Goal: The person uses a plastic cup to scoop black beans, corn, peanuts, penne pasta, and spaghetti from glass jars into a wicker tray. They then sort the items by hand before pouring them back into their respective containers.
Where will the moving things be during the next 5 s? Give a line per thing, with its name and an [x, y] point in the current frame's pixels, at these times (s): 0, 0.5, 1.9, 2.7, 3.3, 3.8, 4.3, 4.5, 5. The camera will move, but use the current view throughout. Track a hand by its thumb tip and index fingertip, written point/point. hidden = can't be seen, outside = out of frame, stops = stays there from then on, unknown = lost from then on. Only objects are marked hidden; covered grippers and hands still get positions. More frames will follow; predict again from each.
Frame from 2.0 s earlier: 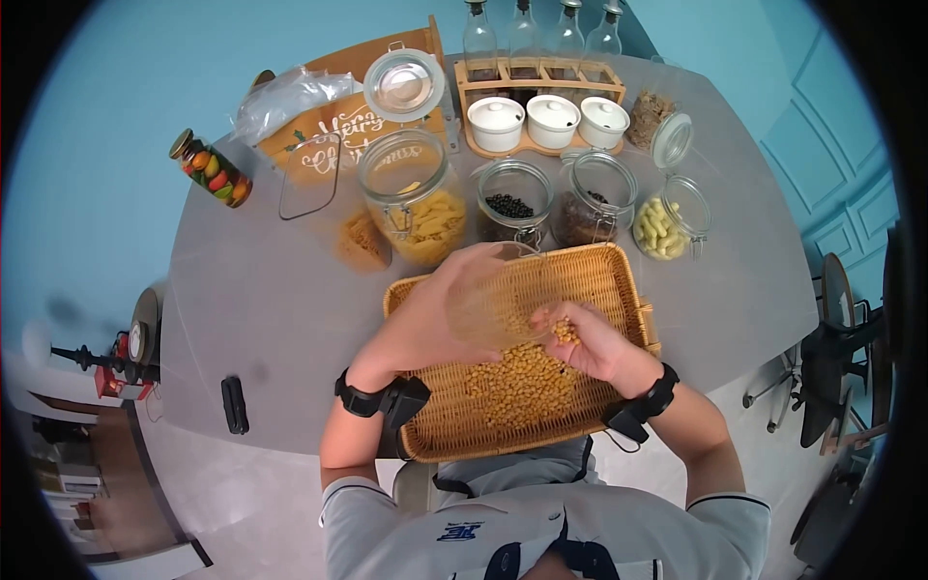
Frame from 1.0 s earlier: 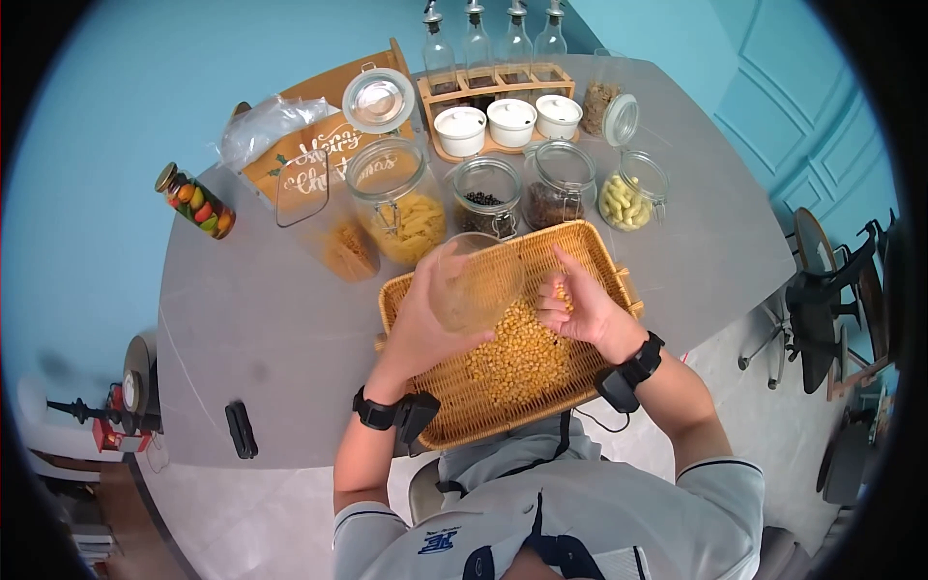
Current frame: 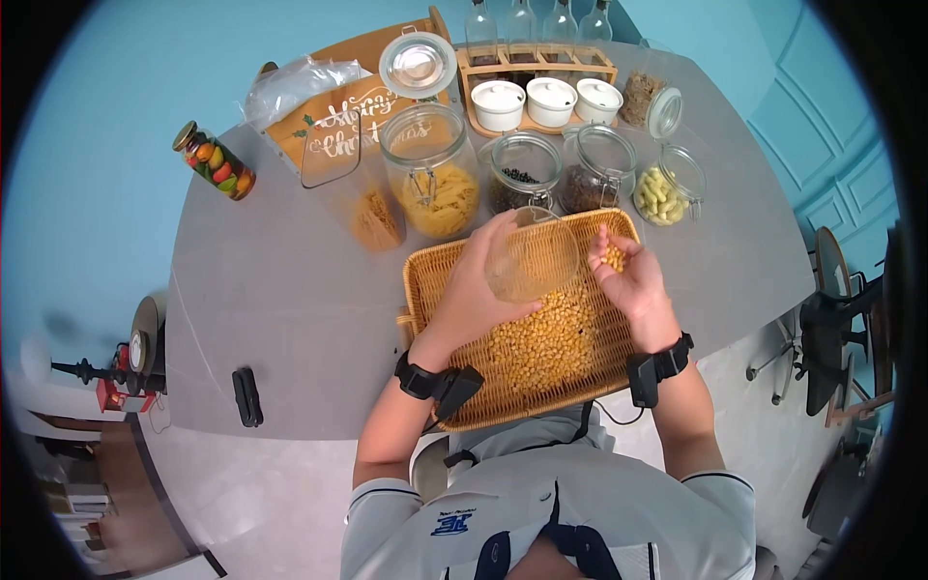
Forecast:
handful of yellow corn kernels: [613, 257] [606, 270] [600, 225] [586, 233] [573, 243] [516, 292] [502, 278] stops
left hand: [540, 306]/[510, 212] [535, 309]/[507, 219] [535, 309]/[507, 223] [535, 316]/[513, 227] [535, 317]/[516, 230] [536, 316]/[514, 228] [532, 303]/[494, 216] stops
right hand: [616, 235]/[603, 228] [607, 245]/[613, 251] [600, 183]/[611, 203] [601, 196]/[583, 217] [597, 198]/[557, 230] [580, 207]/[536, 242] [544, 320]/[555, 283] [525, 341]/[534, 294] [535, 321]/[541, 308]

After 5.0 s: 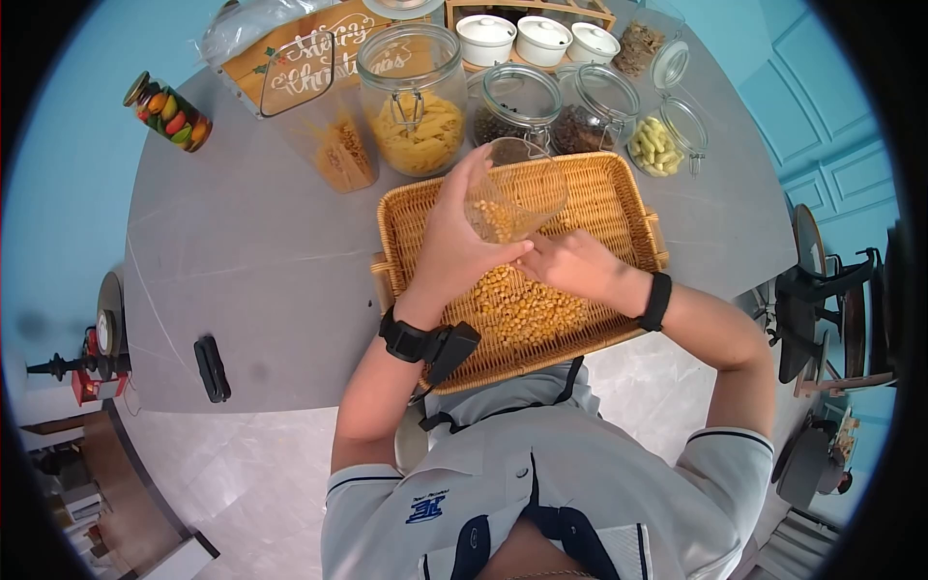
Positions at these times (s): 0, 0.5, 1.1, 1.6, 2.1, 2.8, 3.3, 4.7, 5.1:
clear plastic cup: [513, 193] [516, 195] [525, 206] [531, 209] [530, 210] [528, 211] [528, 213] [517, 196] [517, 195]
handful of yellow corn kernels: [494, 219] [587, 224] [611, 202] [595, 178] [583, 181] [505, 230] [504, 232] [497, 222] [600, 198]
left hand: [533, 249]/[485, 145] [527, 247]/[489, 152] [529, 256]/[502, 160] [532, 261]/[509, 161] [533, 263]/[509, 161] [535, 264]/[511, 163] [536, 266]/[511, 162] [530, 249]/[489, 151] [530, 248]/[491, 151]
right hand: [526, 268]/[533, 254] [582, 208]/[573, 217] [598, 167]/[615, 184] [593, 132]/[598, 163] [586, 132]/[579, 161] [585, 137]/[574, 178] [547, 183]/[538, 218] [522, 272]/[534, 254] [587, 180]/[589, 191]

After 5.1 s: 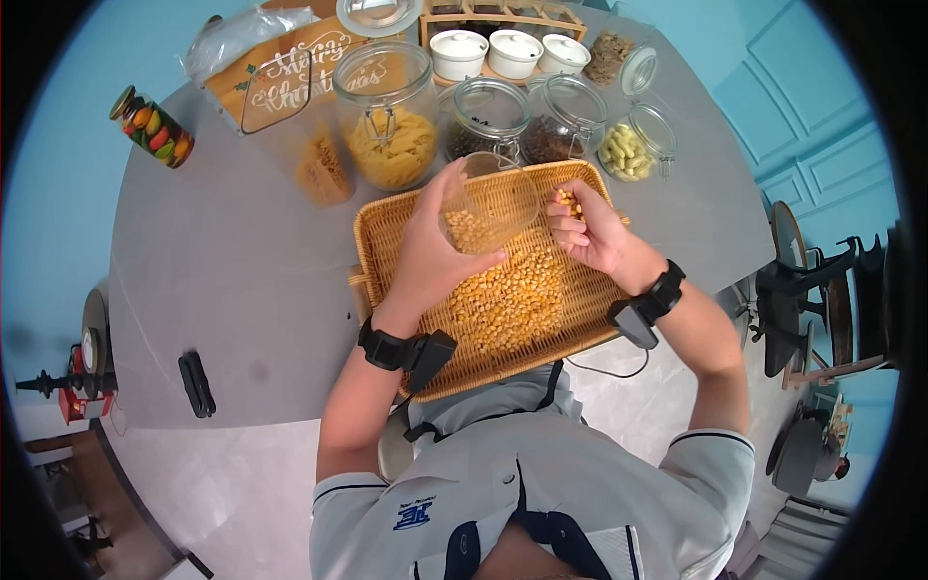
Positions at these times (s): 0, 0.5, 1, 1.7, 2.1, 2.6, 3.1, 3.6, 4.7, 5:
clear plastic cup: [487, 204] [492, 208] [499, 214] [495, 217] [495, 217] [491, 215] [464, 187] [458, 184] [470, 195] [482, 203]
handful of yellow corn kernels: [570, 204] [579, 201] [567, 182] [546, 185] [475, 239] [470, 238] [451, 213] [441, 201] [558, 216] [567, 212]
left hand: [501, 255]/[461, 163] [503, 259]/[466, 165] [504, 264]/[476, 167] [500, 267]/[477, 170] [500, 264]/[476, 169] [500, 263]/[472, 168] [489, 233]/[423, 148] [481, 227]/[414, 147] [493, 241]/[439, 153] [500, 250]/[452, 158]
right hand: [557, 187]/[559, 198] [575, 179]/[571, 190] [569, 136]/[577, 163] [560, 140]/[536, 161] [551, 139]/[506, 168] [530, 138]/[508, 194] [471, 278]/[487, 222] [455, 298]/[464, 272] [552, 190]/[549, 202] [555, 191]/[555, 201]

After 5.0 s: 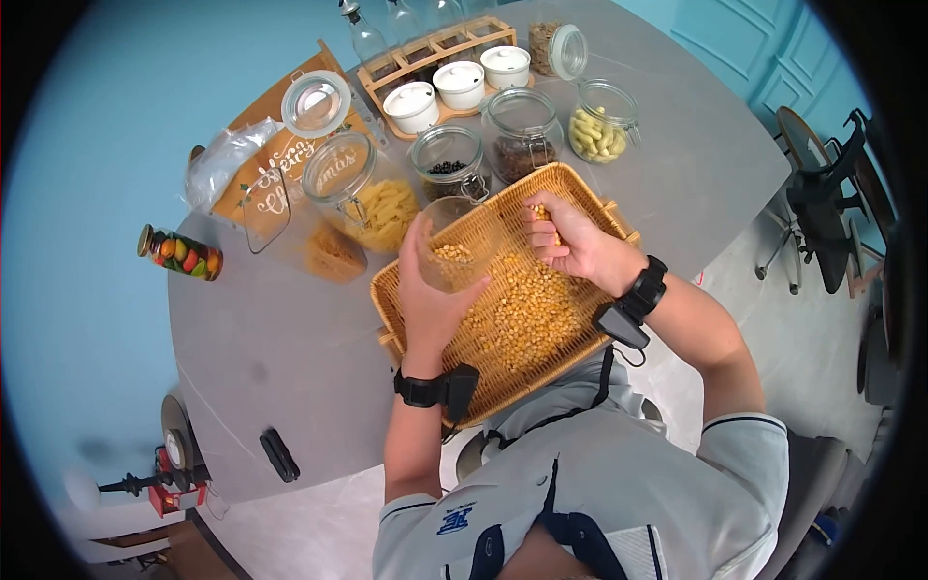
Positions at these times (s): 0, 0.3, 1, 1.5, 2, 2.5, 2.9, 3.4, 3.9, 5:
clear plastic cup: [458, 245] [467, 248] [483, 254] [484, 255] [482, 254] [484, 257] [481, 257] [479, 254] [464, 246] [465, 246]
handful of yellow corn kernels: [545, 220] [530, 231] [560, 196] [540, 200] [533, 209] [509, 216] [466, 275] [462, 275] [448, 271] [556, 220]
left hand: [488, 279]/[420, 217] [493, 283]/[428, 216] [501, 293]/[449, 218] [504, 296]/[453, 219] [504, 296]/[452, 219] [505, 298]/[455, 220] [500, 297]/[455, 220] [500, 294]/[447, 220] [488, 283]/[429, 219] [489, 282]/[429, 218]
right hand: [528, 205]/[531, 215] [517, 212]/[515, 226] [552, 162]/[557, 176] [540, 159]/[536, 177] [540, 157]/[539, 185] [515, 169]/[495, 208] [488, 187]/[479, 236] [488, 222]/[482, 233] [539, 332]/[508, 288] [537, 196]/[545, 213]

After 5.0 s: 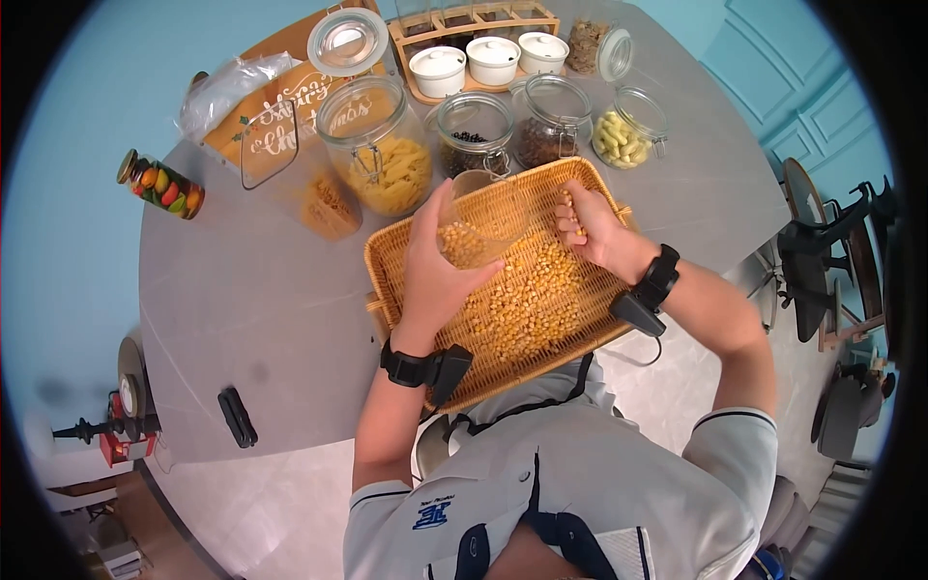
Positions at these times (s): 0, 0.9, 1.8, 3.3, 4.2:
clear plastic cup: [481, 220] [498, 231] [497, 232] [498, 236] [489, 226]
handful of yellow corn kernels: [571, 213] [583, 202] [543, 190] [481, 252] [466, 247]
left hand: [499, 263]/[449, 184] [508, 275]/[468, 188] [507, 278]/[472, 189] [508, 280]/[475, 189] [501, 270]/[456, 186]
right hand: [556, 185]/[562, 204] [578, 151]/[590, 181] [550, 149]/[534, 165] [518, 196]/[493, 212] [535, 292]/[544, 245]

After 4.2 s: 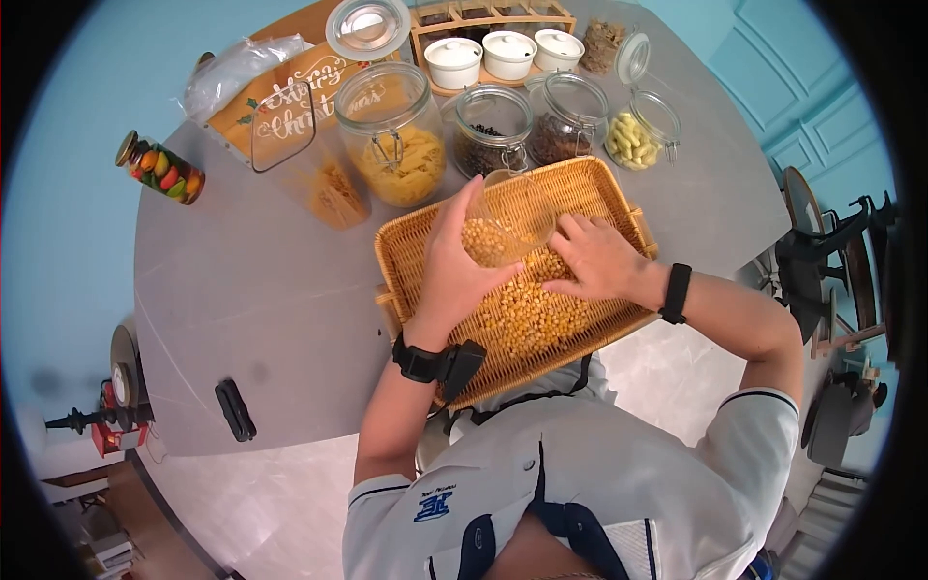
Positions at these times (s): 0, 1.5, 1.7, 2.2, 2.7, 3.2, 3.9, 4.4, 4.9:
handful of yellow corn kernels: [484, 241] [566, 203] [572, 200] [586, 163] [573, 177] [557, 185] [533, 191] [489, 242] [481, 238]
right hand: [547, 289]/[557, 242] [552, 179]/[560, 195] [556, 177]/[569, 196] [572, 116]/[599, 143] [567, 132]/[577, 152] [558, 138]/[559, 160] [532, 165]/[508, 195] [525, 205]/[507, 188] [563, 256]/[577, 225]

